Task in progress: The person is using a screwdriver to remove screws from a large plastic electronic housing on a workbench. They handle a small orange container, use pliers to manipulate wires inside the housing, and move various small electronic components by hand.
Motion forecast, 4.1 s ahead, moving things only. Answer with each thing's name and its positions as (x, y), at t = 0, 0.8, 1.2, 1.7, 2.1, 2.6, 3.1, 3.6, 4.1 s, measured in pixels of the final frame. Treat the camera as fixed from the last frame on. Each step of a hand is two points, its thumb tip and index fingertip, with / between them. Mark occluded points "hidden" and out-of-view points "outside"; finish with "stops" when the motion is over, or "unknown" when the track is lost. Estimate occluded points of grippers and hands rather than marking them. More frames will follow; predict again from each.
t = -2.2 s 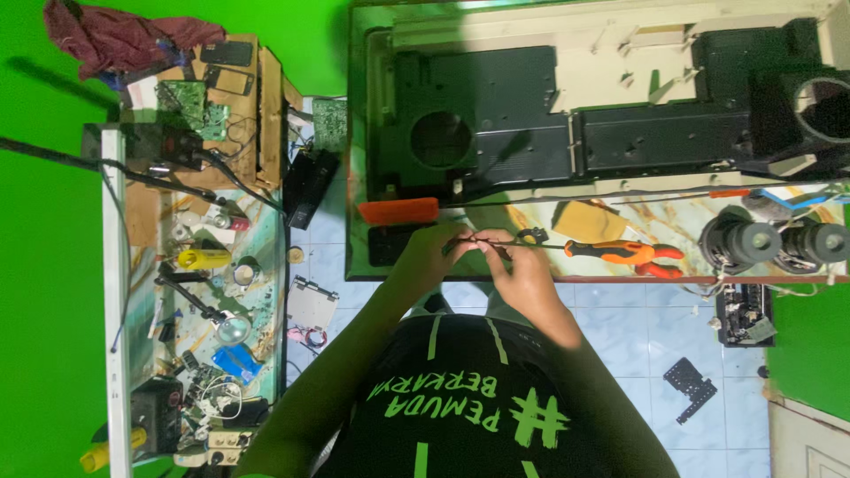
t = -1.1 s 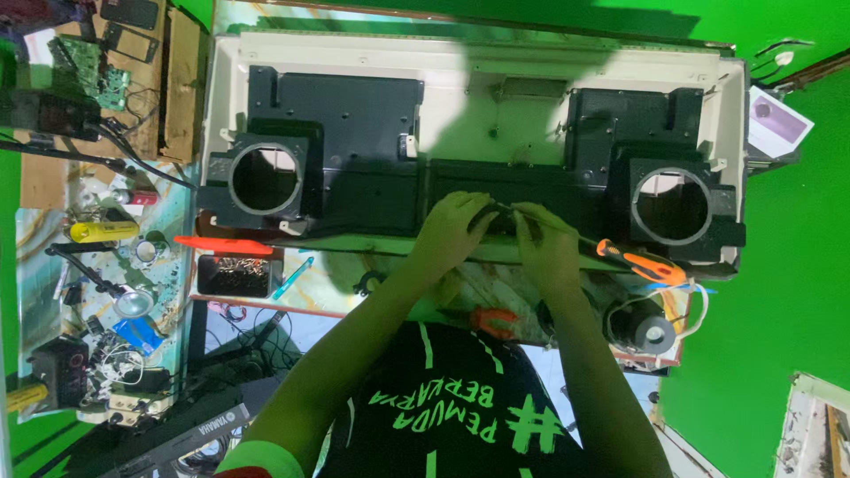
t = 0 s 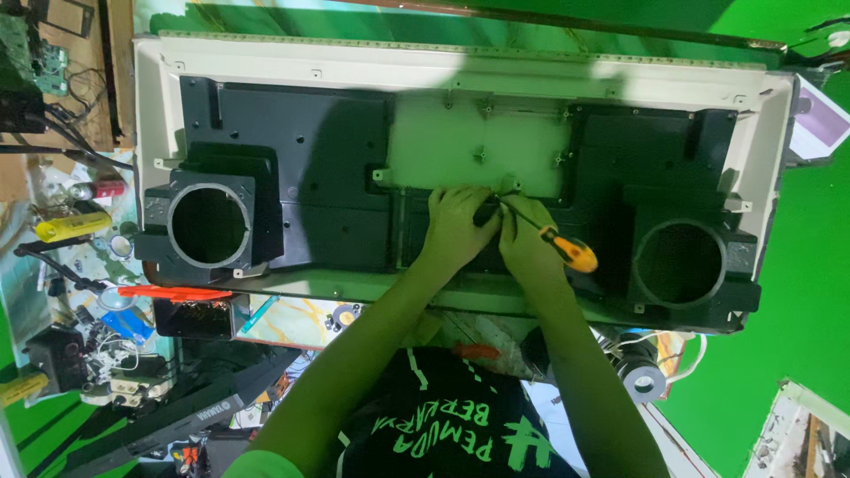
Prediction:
orange-handled screwdriver: (550, 236) (547, 230) (528, 222) (536, 223) (515, 228) (545, 226) (541, 227) (531, 204) (542, 212)
left hand: (498, 214)/(490, 190) (532, 238)/(554, 205) (514, 225)/(523, 198) (521, 228)/(531, 194) (511, 236)/(525, 204) (520, 229)/(533, 200) (518, 226)/(540, 203) (507, 208)/(517, 186) (515, 209)/(529, 192)
right hand: (507, 210)/(506, 203) (557, 228)/(553, 210) (514, 227)/(530, 197) (529, 235)/(542, 192) (520, 251)/(524, 208) (518, 227)/(548, 193) (524, 232)/(576, 173) (516, 230)/(534, 172) (529, 221)/(568, 170)

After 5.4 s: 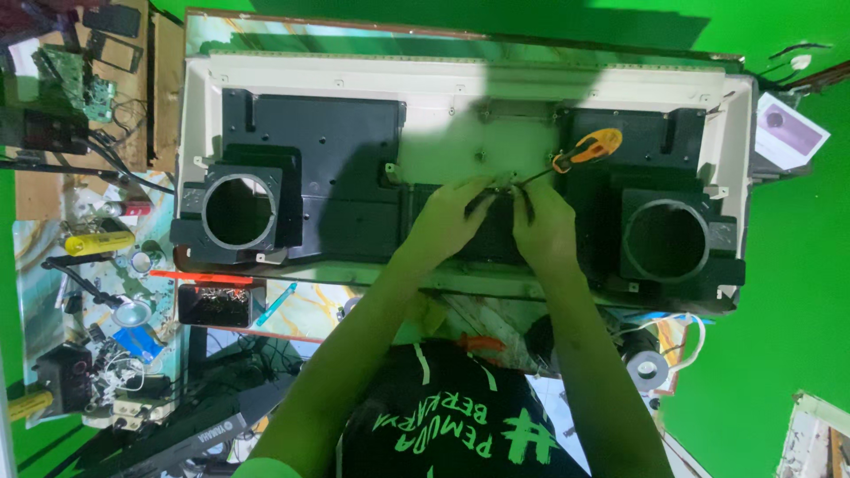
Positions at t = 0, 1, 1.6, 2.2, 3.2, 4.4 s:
orange-handled screwdriver: (564, 161) (558, 185) (561, 184) (553, 191) (562, 177) (566, 179)
right hand: (518, 194)/(518, 182) (513, 195)/(514, 185) (514, 199)/(516, 187) (508, 198)/(512, 192) (516, 182)/(521, 163) (519, 182)/(518, 177)

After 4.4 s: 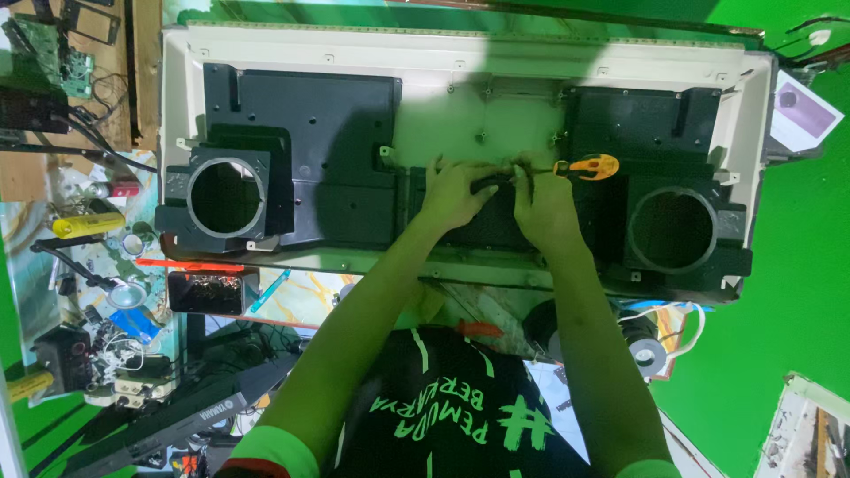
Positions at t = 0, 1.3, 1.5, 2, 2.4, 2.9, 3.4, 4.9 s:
orange-handled screwdriver: (567, 167) (588, 194) (557, 202) (575, 203) (580, 219) (589, 258) (283, 333) (374, 322)
left hand: (495, 191)/(501, 169) (507, 199)/(493, 157) (504, 204)/(492, 168) (501, 197)/(495, 161) (489, 199)/(494, 186) (446, 288)/(452, 274) (279, 343)/(279, 315) (328, 322)/(335, 313)
right hand: (518, 171)/(518, 165) (530, 179)/(531, 171) (518, 182)/(519, 172) (525, 182)/(525, 175) (514, 202)/(516, 194) (493, 271)/(484, 258) (280, 374)/(281, 353) (326, 340)/(327, 326)

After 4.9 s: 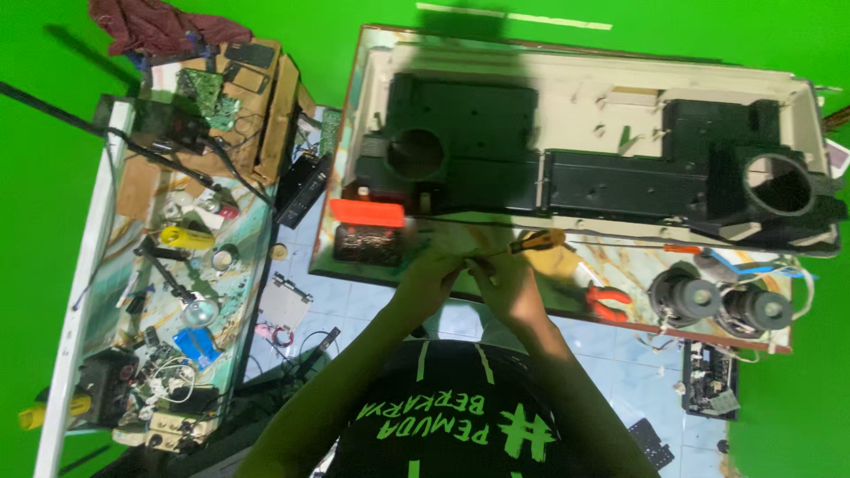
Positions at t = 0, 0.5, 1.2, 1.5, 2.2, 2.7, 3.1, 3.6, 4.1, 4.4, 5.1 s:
orange-handled screwdriver: (518, 246) (704, 231) (739, 173) (697, 147) (671, 156) (656, 169) (659, 144) (688, 130) (695, 107) (695, 104) (673, 118)
left hand: (459, 269)/(467, 259) (570, 241)/(579, 224) (640, 170)/(635, 154) (623, 167)/(607, 141) (615, 162)/(604, 143) (681, 136)/(699, 106) (633, 153)/(649, 132) (616, 168)/(637, 159) (669, 140)/(672, 114) (664, 139)/(674, 120) (670, 149)/(673, 107)
right hand: (473, 266)/(472, 256) (613, 230)/(614, 214) (663, 172)/(659, 164) (641, 151)/(641, 147) (629, 157)/(628, 154) (612, 198)/(613, 192) (705, 137)/(707, 101) (703, 96)/(708, 67) (703, 93)/(712, 67) (714, 92)/(715, 55) (694, 102)/(706, 57)

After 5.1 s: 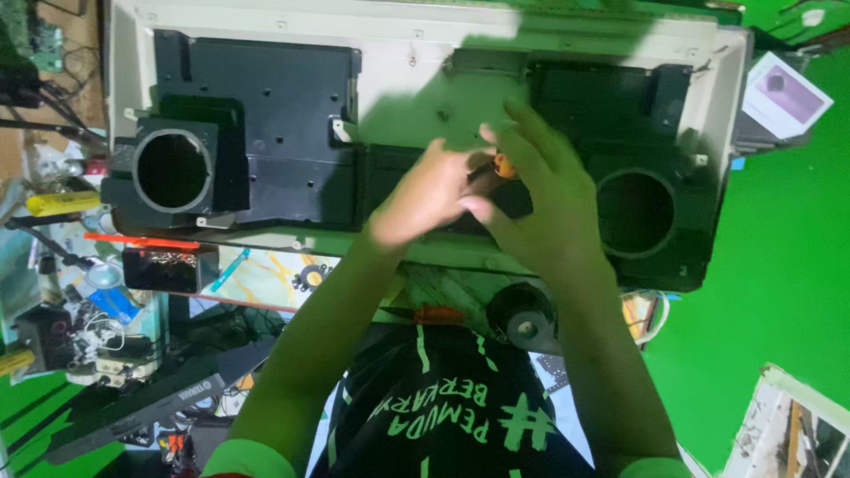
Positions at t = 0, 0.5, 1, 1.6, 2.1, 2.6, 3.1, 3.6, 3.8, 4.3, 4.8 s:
orange-handled screwdriver: (503, 165) (527, 148) (552, 163) (528, 148) (536, 138) (556, 133) (543, 133) (544, 142) (554, 141) (599, 138) (537, 233)
left hand: (496, 207)/(503, 150) (519, 172)/(533, 150) (496, 164)/(508, 158) (510, 155)/(523, 136) (515, 156)/(520, 144) (484, 167)/(486, 138) (481, 177)/(477, 148) (479, 179)/(476, 152) (481, 176)/(476, 148) (475, 193)/(488, 182) (401, 318)/(408, 304)
right hand: (484, 187)/(499, 126) (537, 160)/(531, 99) (532, 151)/(542, 87) (534, 179)/(545, 92) (499, 167)/(503, 158) (509, 156)/(509, 146) (503, 156)/(502, 144) (502, 162)/(501, 152) (501, 164)/(502, 151) (513, 194)/(514, 183) (445, 313)/(445, 302)

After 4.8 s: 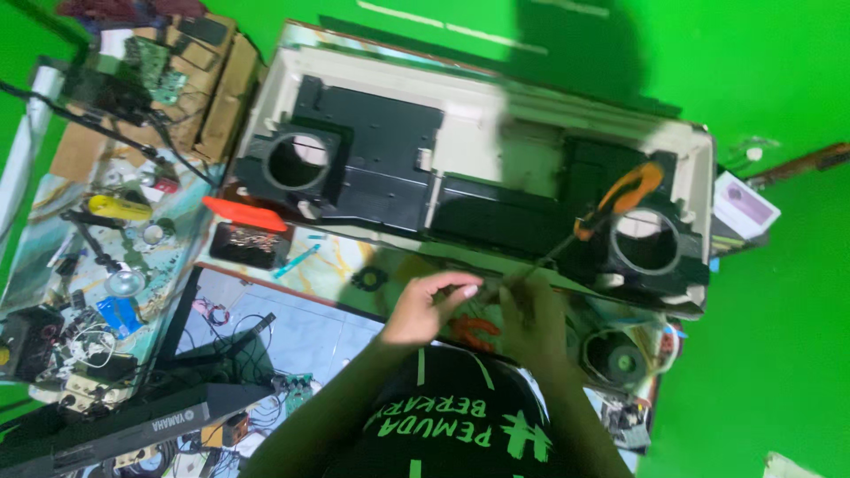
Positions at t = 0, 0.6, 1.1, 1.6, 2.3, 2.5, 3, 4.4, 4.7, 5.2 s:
orange-handled screwdriver: (584, 227) (323, 348) (193, 351) (208, 254) (289, 247) (318, 260) (388, 277) (413, 268) (424, 269) (422, 277)
black screw box with orange lid: (247, 232) (247, 232) (247, 232) (240, 253) (282, 259) (304, 278) (360, 299) (390, 290) (400, 291) (395, 304)
left hand: (471, 294)/(478, 283) (269, 369)/(278, 374) (208, 359)/(220, 362) (194, 286)/(195, 279) (221, 277)/(224, 265) (254, 292)/(260, 282) (312, 296)/(319, 291) (355, 296)/(355, 275) (360, 297)/(361, 287) (353, 308)/(350, 288)
right hand: (506, 296)/(507, 285) (295, 379)/(302, 366) (239, 362)/(237, 344) (242, 273)/(254, 269) (310, 299)/(324, 291) (325, 316)/(334, 309) (381, 340)/(385, 335) (412, 319)/(415, 308) (421, 319)/(424, 315) (419, 319)/(423, 315)

